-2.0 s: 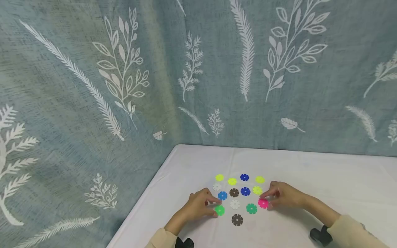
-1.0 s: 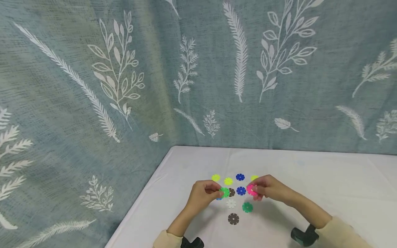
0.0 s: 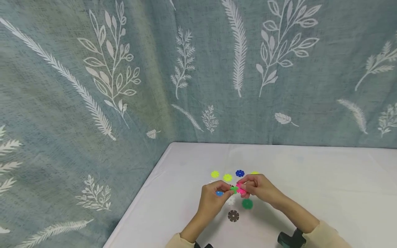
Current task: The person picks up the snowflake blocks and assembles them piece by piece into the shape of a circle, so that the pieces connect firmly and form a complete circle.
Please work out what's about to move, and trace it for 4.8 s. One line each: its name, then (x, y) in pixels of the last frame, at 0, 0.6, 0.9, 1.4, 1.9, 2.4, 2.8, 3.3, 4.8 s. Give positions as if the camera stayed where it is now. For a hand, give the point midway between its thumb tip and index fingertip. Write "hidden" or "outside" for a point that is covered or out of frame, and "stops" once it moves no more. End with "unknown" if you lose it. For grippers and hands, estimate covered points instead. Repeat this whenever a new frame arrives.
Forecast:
light green snowflake block: (234, 189) (229, 200) (226, 204) (224, 203) (227, 204) (229, 203) (229, 202) (232, 199) (223, 203)
pink snowflake block: (241, 189) (236, 196) (230, 195) (228, 195) (230, 195) (231, 194) (231, 193) (235, 191) (227, 195)
teal green snowflake block: (247, 204) (247, 204) (247, 204) (248, 204) (245, 199) (239, 191) (240, 189) (240, 187) (233, 188)
right hand: (232, 183) (225, 190) (230, 191) (238, 199) (236, 194) (232, 190) (232, 188) (231, 186) (244, 183)

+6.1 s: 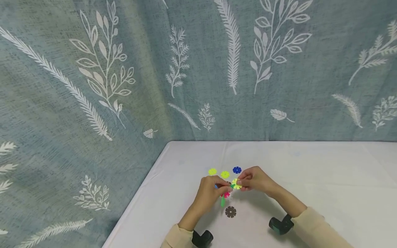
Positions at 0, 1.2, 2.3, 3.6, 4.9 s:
light green snowflake block: (223, 202) (221, 209) (221, 208) (225, 210) (222, 212)
pink snowflake block: (226, 194) (219, 199) (219, 197) (221, 201) (217, 204)
teal green snowflake block: (231, 187) (223, 191) (222, 189) (222, 192) (218, 196)
yellow snowflake block: (236, 184) (228, 186) (226, 184) (225, 186) (221, 189)
yellow snowflake block: hidden (252, 171) (233, 181) (229, 180) (225, 183)
left hand: (222, 185) (217, 182) (215, 179) (221, 180) (215, 182)
right hand: (228, 181) (243, 170) (226, 179) (222, 179) (226, 175)

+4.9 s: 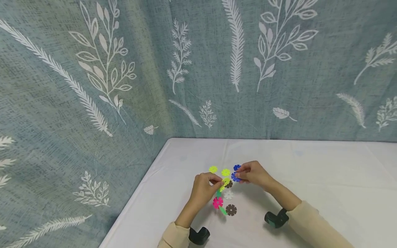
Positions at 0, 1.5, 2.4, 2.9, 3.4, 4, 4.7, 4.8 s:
light green snowflake block: (223, 211) (226, 225) (225, 227) (228, 225) (230, 226) (227, 226) (228, 222) (223, 223)
pink snowflake block: (218, 203) (219, 218) (216, 220) (220, 219) (222, 219) (219, 218) stops
teal green snowflake block: (219, 194) (218, 209) (213, 211) (218, 210) (220, 210) (217, 209) (215, 209) (212, 209)
yellow snowflake block: (222, 187) (217, 200) (211, 202) (216, 201) (217, 201) (214, 200) (212, 202) (211, 203)
yellow snowflake block: (226, 181) (220, 191) (214, 195) (219, 192) (221, 192) (218, 192) (214, 196) (213, 196)
dark blue snowflake block: (236, 177) (227, 187) (219, 188) (224, 185) (225, 185) (223, 185) (219, 189) (218, 188)
brown snowflake block: (231, 209) (231, 209) (232, 208) (230, 183) (230, 182) (227, 183) (224, 183) (223, 183)
left hand: (216, 180) (216, 182) (208, 184) (212, 182) stops
right hand: (227, 173) (219, 182) (223, 205) (224, 181) (221, 182) stops

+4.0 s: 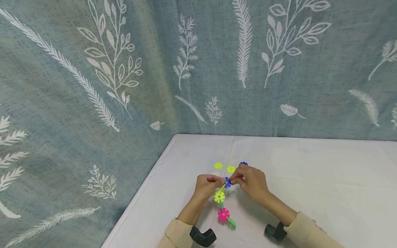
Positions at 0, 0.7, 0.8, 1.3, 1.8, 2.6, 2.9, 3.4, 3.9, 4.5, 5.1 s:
light green snowflake block: (231, 223) (232, 219) (228, 220) (232, 219) (236, 220) (238, 227) (241, 230) (242, 223) (242, 221) (241, 220) (245, 221)
pink snowflake block: (223, 215) (223, 214) (220, 215) (224, 215) (227, 216) (228, 222) (232, 225) (233, 222) stops
teal green snowflake block: (221, 205) (219, 206) (217, 206) (219, 207) (222, 208) (225, 213) (227, 216) (227, 214) (226, 214) (225, 214) (228, 213)
yellow snowflake block: (219, 197) (217, 198) (215, 199) (216, 199) (218, 201) (223, 205) (224, 207) (221, 207) (220, 208) (219, 208) (222, 207)
yellow snowflake block: (223, 189) (219, 192) (217, 193) (217, 192) (220, 193) (224, 198) (225, 199) (222, 198) (218, 199) (218, 200) (221, 198)
dark blue snowflake block: (228, 183) (224, 185) (223, 185) (221, 184) (223, 186) (229, 190) (228, 193) (223, 190) (217, 191) stops
brown snowflake block: (232, 180) (229, 180) (228, 180) (225, 178) (229, 179) (232, 181) (231, 181) (228, 183) (221, 184) stops
white snowflake block: (233, 192) (233, 192) (233, 192) (234, 192) (238, 176) (240, 180) (238, 182) (234, 181) (227, 179) stops
left hand: (215, 179) (219, 179) (217, 179) (214, 178) (217, 179) (223, 182) (223, 184) (223, 177) (216, 177) stops
right hand: (222, 178) (222, 176) (223, 179) (226, 189) (230, 171) (230, 175) (228, 176) (225, 173) (225, 175) (229, 178) (227, 175)

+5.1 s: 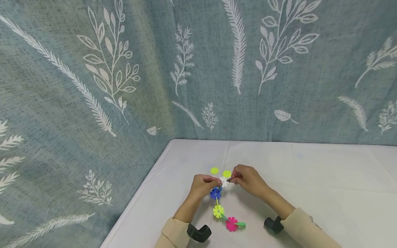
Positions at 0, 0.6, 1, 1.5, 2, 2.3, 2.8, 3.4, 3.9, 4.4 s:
light green snowflake block: (241, 225) (248, 221) (251, 220) (249, 218) (248, 217) (248, 220) (249, 220) (249, 216) (247, 213) (244, 212)
pink snowflake block: (231, 224) (240, 223) (243, 223) (242, 222) (241, 222) (239, 223) (241, 225) (243, 222) (243, 222) (239, 220)
teal green snowflake block: (225, 218) (231, 220) (235, 221) (233, 221) (232, 220) (231, 222) (233, 222) (235, 222) (235, 225) (232, 225)
yellow snowflake block: (218, 211) (224, 215) (227, 217) (225, 218) (224, 218) (223, 219) (225, 220) (226, 222) (227, 227) (224, 228)
yellow snowflake block: (217, 203) (221, 207) (222, 209) (220, 211) (219, 211) (218, 211) (219, 212) (220, 216) (219, 222) (216, 223)
dark blue snowflake block: (215, 194) (218, 199) (219, 201) (216, 204) (215, 203) (214, 203) (215, 205) (214, 208) (213, 217) (210, 219)
brown snowflake block: (219, 189) (221, 191) (221, 194) (217, 195) (216, 195) (216, 196) (216, 196) (215, 200) (211, 208) (207, 211)
white snowflake block: (224, 182) (224, 184) (225, 188) (219, 190) (218, 190) (219, 189) (220, 190) (216, 194) (210, 199) (205, 202)
brown snowflake block: (230, 180) (229, 182) (228, 182) (224, 182) (222, 181) (222, 182) (223, 183) (219, 187) (213, 192) (208, 194)
dark blue snowflake block: hidden hidden hidden (239, 170) (238, 172) (232, 178) (228, 178) (224, 182) (217, 186) (212, 188)
left hand: (212, 180) (213, 179) (220, 181) (215, 182) (213, 182) (214, 182) (214, 182) (211, 183) (206, 180) (200, 183)
right hand: (223, 179) (221, 179) (219, 179) (231, 168) (230, 169) (223, 172) (221, 173) (216, 176) (211, 180) (209, 184)

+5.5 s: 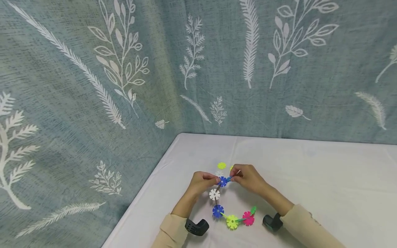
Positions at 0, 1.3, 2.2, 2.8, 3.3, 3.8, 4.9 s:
light green snowflake block: (254, 210) (250, 205) (251, 204) (246, 201) (238, 198) (250, 196) (258, 205)
pink snowflake block: (248, 218) (247, 215) (247, 211) (243, 210) (237, 206) (249, 205) (254, 215)
teal green snowflake block: (240, 220) (239, 218) (240, 213) (236, 213) (231, 211) (244, 212) (248, 218)
yellow snowflake block: (232, 222) (231, 220) (232, 217) (229, 217) (224, 217) (237, 216) (241, 222)
yellow snowflake block: (225, 216) (223, 215) (224, 212) (221, 215) (217, 214) (229, 214) (233, 217)
dark blue snowflake block: (218, 211) (215, 211) (218, 208) (213, 212) (209, 212) (221, 212) (225, 214)
brown snowflake block: (216, 203) (213, 203) (215, 200) (210, 205) (206, 205) (217, 205) (222, 205)
white snowflake block: (215, 195) (212, 195) (213, 191) (208, 198) (204, 198) (214, 199) (222, 199)
dark blue snowflake block: (223, 182) (219, 181) (220, 177) (212, 184) (208, 185) (219, 184) (226, 185)
light blue snowflake block: (229, 179) (224, 178) (224, 174) (216, 177) (212, 178) (223, 177) (229, 179)
white snowflake block: (219, 174) (219, 174) (219, 174) (219, 174) (219, 176) (234, 175) (235, 177)
left hand: (210, 178) (207, 179) (208, 174) (206, 176) (202, 177) (212, 176) (220, 177)
right hand: (222, 177) (219, 176) (217, 172) (211, 174) (212, 176) (225, 170) (227, 172)

